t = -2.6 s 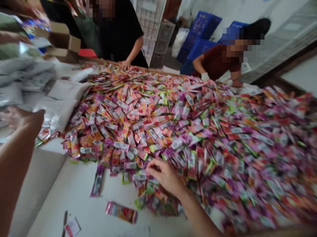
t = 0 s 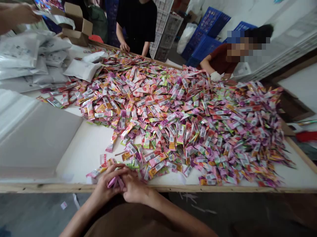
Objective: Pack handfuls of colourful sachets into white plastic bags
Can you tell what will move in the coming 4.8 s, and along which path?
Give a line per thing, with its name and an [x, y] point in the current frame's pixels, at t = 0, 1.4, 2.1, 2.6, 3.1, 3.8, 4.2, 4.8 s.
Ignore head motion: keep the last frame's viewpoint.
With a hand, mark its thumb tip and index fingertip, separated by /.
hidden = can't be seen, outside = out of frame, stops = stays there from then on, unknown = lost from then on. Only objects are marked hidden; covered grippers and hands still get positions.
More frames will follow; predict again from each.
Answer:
bunch of colourful sachets: [115, 182] [100, 163] [95, 156] [103, 150] [104, 152] [106, 154] [104, 157] [102, 161]
left hand: [128, 185]/[129, 170] [106, 161]/[103, 166] [103, 148]/[101, 147] [112, 147]/[110, 140] unknown
right hand: [118, 187]/[109, 174] [115, 133]/[120, 130] [113, 141]/[115, 140] [106, 141]/[109, 142] [117, 111]/[124, 113] [123, 140]/[125, 142] [126, 165]/[121, 163] [152, 165]/[150, 165]

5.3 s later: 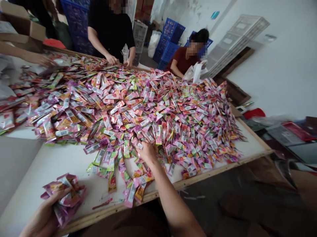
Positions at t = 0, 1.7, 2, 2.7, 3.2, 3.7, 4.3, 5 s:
bunch of colourful sachets: [64, 196] hidden hidden [82, 183] [75, 187] [85, 190] [12, 210] [19, 206]
right hand: [138, 148]/[139, 147] [132, 122]/[134, 119] [129, 131]/[131, 129] [105, 159]/[106, 157] [89, 163]/[94, 159] [88, 163]/[85, 161] [128, 156]/[121, 158] [125, 151]/[125, 150]

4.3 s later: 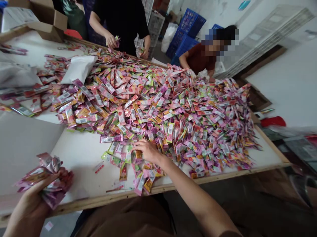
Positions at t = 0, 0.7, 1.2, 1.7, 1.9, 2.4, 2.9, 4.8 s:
bunch of colourful sachets: [48, 180] [53, 178] [53, 177] [56, 177] [54, 177] [56, 175] [55, 176] [108, 173]
left hand: [63, 175]/[60, 166] [64, 175]/[62, 168] [65, 175]/[64, 162] [67, 173]/[65, 163] [66, 173]/[65, 163] [66, 173]/[65, 163] [67, 173]/[66, 160] [114, 177]/[118, 163]
right hand: [141, 149]/[134, 150] [138, 144]/[138, 143] [130, 159]/[133, 153] [115, 151]/[119, 151] [105, 150]/[100, 151] [122, 131]/[126, 126] [124, 140]/[128, 138] [104, 180]/[105, 161]

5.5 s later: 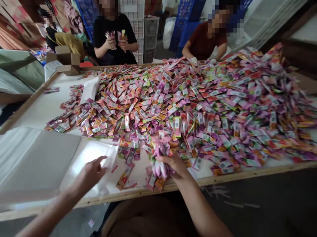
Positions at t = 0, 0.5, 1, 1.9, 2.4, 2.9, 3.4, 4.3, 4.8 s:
bunch of colourful sachets: [161, 158] [134, 166] [131, 160] [131, 161] [139, 168] [144, 190] hidden hidden hidden
white plastic bag: [90, 168] [95, 162] [105, 147] [121, 121] [121, 148] [136, 173] [133, 199] [137, 194] [139, 192]
left hand: [94, 166]/[98, 160] [118, 156]/[118, 159] [121, 159]/[122, 162] [130, 153]/[129, 141] [140, 167]/[141, 160] [145, 189]/[140, 162] [143, 208]/[143, 185] [128, 208]/[124, 216] [139, 166]/[143, 155]
right hand: [155, 158]/[155, 163] [134, 160]/[129, 152] [129, 158]/[130, 155] [124, 146]/[129, 132] [138, 152]/[137, 150] [141, 194]/[142, 174] [136, 199]/[135, 188] unknown

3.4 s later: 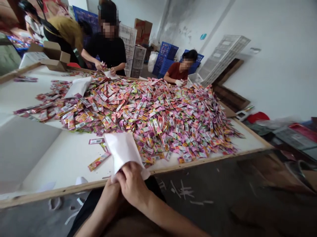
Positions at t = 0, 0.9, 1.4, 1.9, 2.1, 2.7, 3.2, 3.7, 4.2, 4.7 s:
white plastic bag: [125, 155] [123, 163] [122, 167] [123, 164] [124, 165] [126, 162] [126, 167] [120, 161] stops
left hand: [127, 179]/[127, 165] [111, 187]/[107, 194] [123, 155]/[127, 147] [128, 165]/[135, 157] [123, 178]/[133, 170] [120, 190]/[129, 177] [114, 198]/[127, 187] [112, 183]/[108, 188] [109, 175]/[102, 172] [110, 170]/[109, 162]

